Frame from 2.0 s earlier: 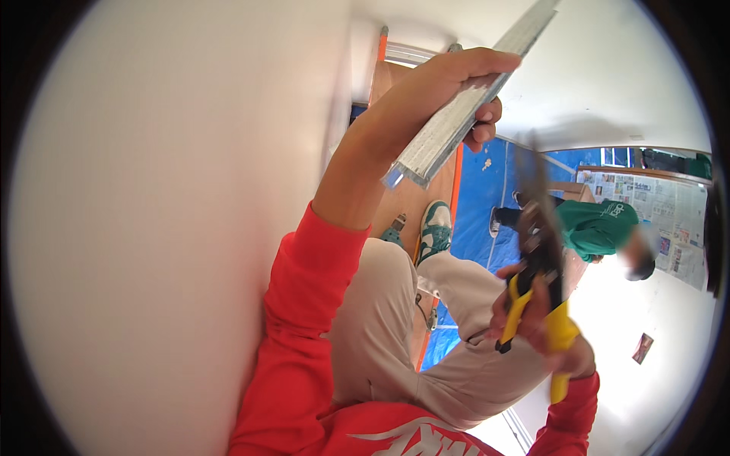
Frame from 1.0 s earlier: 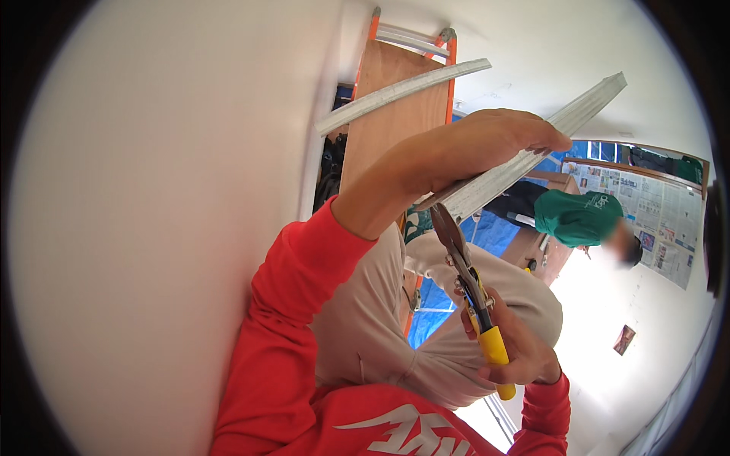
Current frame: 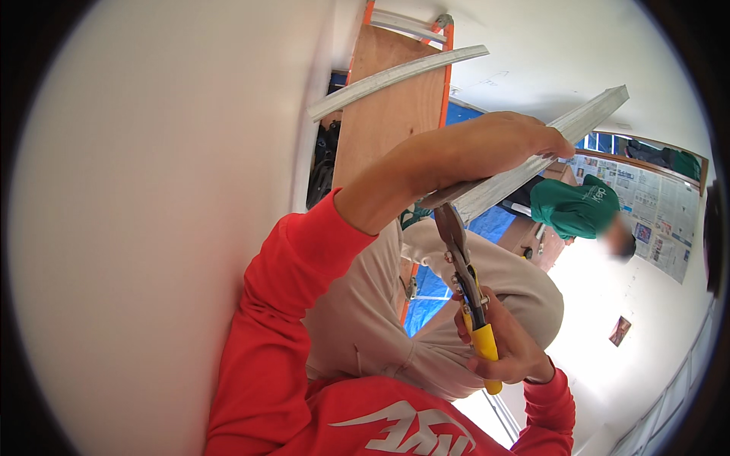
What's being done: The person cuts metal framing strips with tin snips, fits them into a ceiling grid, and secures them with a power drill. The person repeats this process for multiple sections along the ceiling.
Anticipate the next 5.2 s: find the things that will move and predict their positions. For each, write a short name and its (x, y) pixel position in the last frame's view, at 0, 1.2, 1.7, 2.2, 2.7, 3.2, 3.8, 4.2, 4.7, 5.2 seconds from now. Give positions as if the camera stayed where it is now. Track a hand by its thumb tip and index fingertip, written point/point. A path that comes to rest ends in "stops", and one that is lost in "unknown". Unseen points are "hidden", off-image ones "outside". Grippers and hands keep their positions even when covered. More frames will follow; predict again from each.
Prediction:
silver metal framing channel: (540, 157) (539, 160) (535, 155) (529, 169) (511, 177) (507, 160) (523, 197) (524, 213) (525, 218) (528, 230)
yellow-handled tin snips: (469, 291) (475, 291) (478, 288) (478, 289) (469, 290) (469, 323) (468, 326) (469, 321) (472, 325) (467, 330)
left hand: (560, 150)/(563, 160) (562, 155)/(553, 160) (556, 149)/(546, 167) (549, 157)/(528, 178) (532, 167)/(512, 180) (528, 142)/(522, 174) (543, 195)/(535, 208) (547, 203)/(528, 215) (545, 212)/(536, 222) (547, 231)/(537, 238)
right hand: (469, 367)/(457, 296) (471, 358)/(458, 305) (481, 360)/(468, 304) (484, 359)/(467, 304) (471, 343)/(468, 300) (471, 392)/(457, 331) (464, 399)/(457, 330) (464, 395)/(457, 324) (471, 397)/(459, 327) (464, 398)/(452, 341)

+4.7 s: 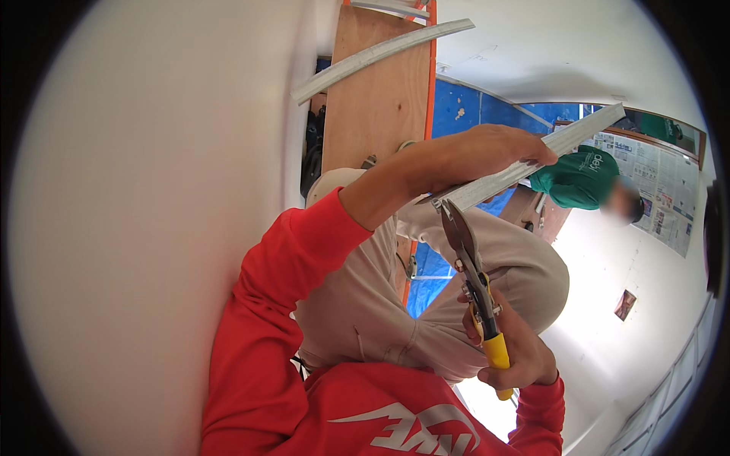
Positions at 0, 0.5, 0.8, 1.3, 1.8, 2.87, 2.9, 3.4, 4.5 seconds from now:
silver metal framing channel: (528, 165) (534, 178) (535, 182) (540, 169) (542, 176) (429, 42) (418, 40) (342, 42) (410, 20)
yellow-handled tin snips: (479, 294) (474, 300) (465, 299) (473, 306) (479, 311) (442, 272) (440, 265) (378, 120) hidden
left hand: (551, 155)/(541, 171) (556, 175)/(544, 188) (548, 179)/(546, 186) (547, 191)/(526, 170) (542, 204)/(520, 160) (458, 77)/(420, 21) (445, 67)/(404, 15) (383, 51)/(330, 29) (490, 40)/(406, 10)
right hand: (483, 377)/(465, 298) (475, 378)/(457, 314) (461, 373)/(448, 321) (469, 373)/(458, 323) (475, 376)/(465, 328) (444, 331)/(427, 267) (442, 326)/(424, 265) (363, 126)/(392, 128) (495, 184)/(495, 176)

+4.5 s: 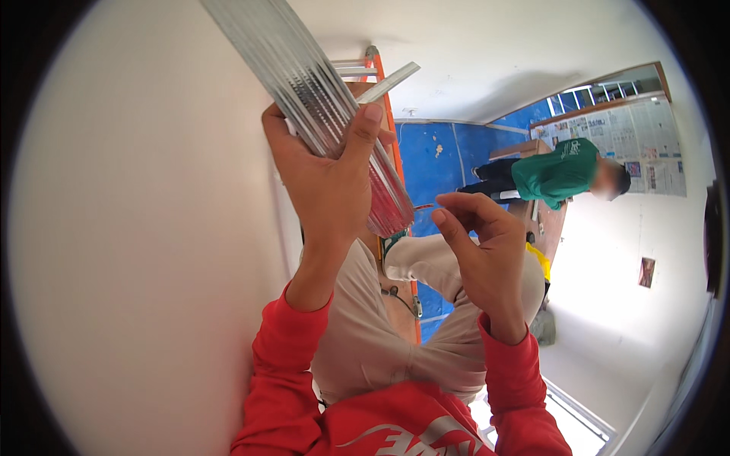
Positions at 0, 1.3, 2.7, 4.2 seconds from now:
silver metal framing channel: (319, 108) (368, 147) (351, 101) (363, 103)
left hand: (377, 101)/(319, 98) (426, 145)/(388, 130) (400, 87)/(368, 86) (422, 109)/(361, 96)
right hand: (432, 213)/(434, 206) (457, 264)/(451, 261) (479, 205)/(480, 204) (478, 211)/(471, 209)

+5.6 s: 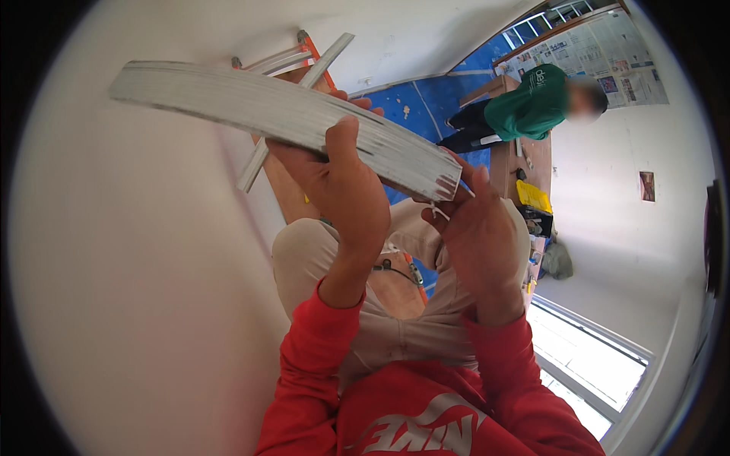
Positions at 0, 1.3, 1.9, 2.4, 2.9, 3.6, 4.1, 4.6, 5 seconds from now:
silver metal framing channel: (299, 117) (258, 156) (258, 160) (269, 139) (323, 162) (416, 218) (405, 215) (412, 210) (424, 205)
yellow-handled tin snips: hidden (309, 168) (316, 172) (361, 126) (524, 259) (534, 277) (535, 274) (525, 263) (525, 258)
left hand: (342, 115)/(288, 99) (280, 146)/(246, 127) (277, 160)/(254, 137) (287, 146)/(268, 100) (394, 177)/(328, 61) (451, 262)/(460, 156) (456, 259)/(452, 161) (469, 239)/(455, 163) (471, 224)/(461, 173)
right hand: (470, 170)/(438, 156) (301, 171)/(315, 172) (302, 163)/(305, 173) (356, 165)/(346, 152) (503, 336)/(535, 232) (526, 331)/(541, 255) (528, 332)/(545, 254) (513, 327)/(523, 255) (510, 324)/(524, 253)

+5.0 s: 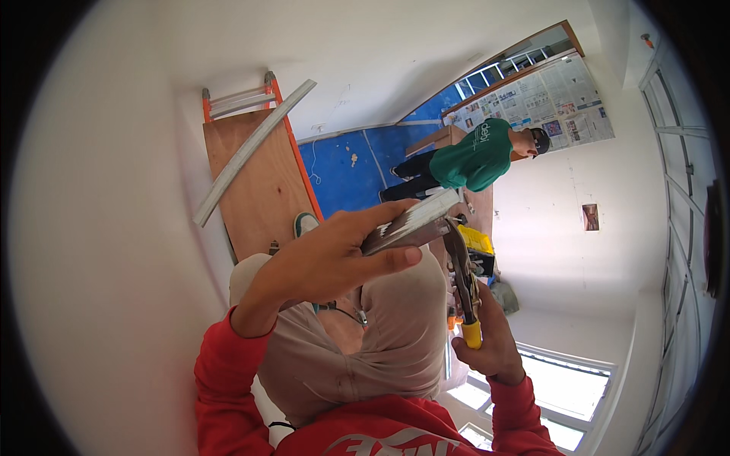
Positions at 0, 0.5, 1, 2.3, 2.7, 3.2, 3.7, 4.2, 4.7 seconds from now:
right hand: (457, 344)/(463, 281) (454, 339)/(454, 297) (461, 349)/(460, 290) (462, 348)/(470, 285) (461, 356)/(460, 288) (468, 360)/(461, 295) stops

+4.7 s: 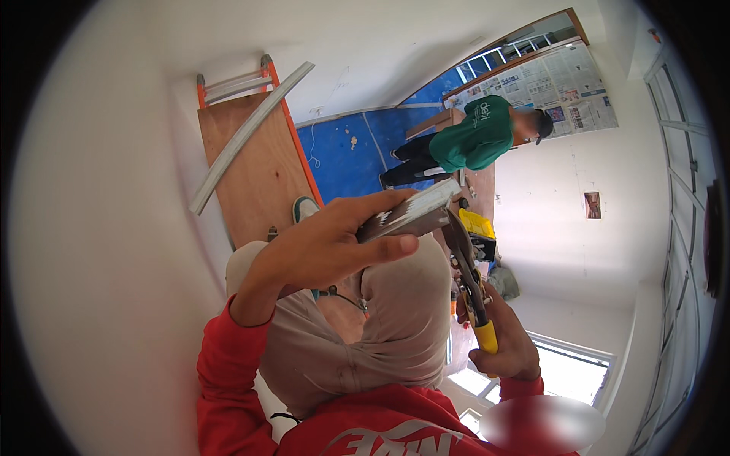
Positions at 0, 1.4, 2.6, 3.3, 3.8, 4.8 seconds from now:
silver metal framing channel: (370, 228) (362, 225) (363, 230) (364, 231) (366, 232) (357, 216)
left hand: (415, 244)/(409, 202) (408, 238)/(402, 193) (414, 245)/(410, 200) (411, 247)/(409, 204) (413, 243)/(404, 205) (401, 238)/(386, 173)
right hand: (471, 355)/(469, 281) (461, 361)/(462, 282) (471, 356)/(462, 283) (468, 360)/(471, 284) (474, 358)/(465, 291) (469, 336)/(480, 273)

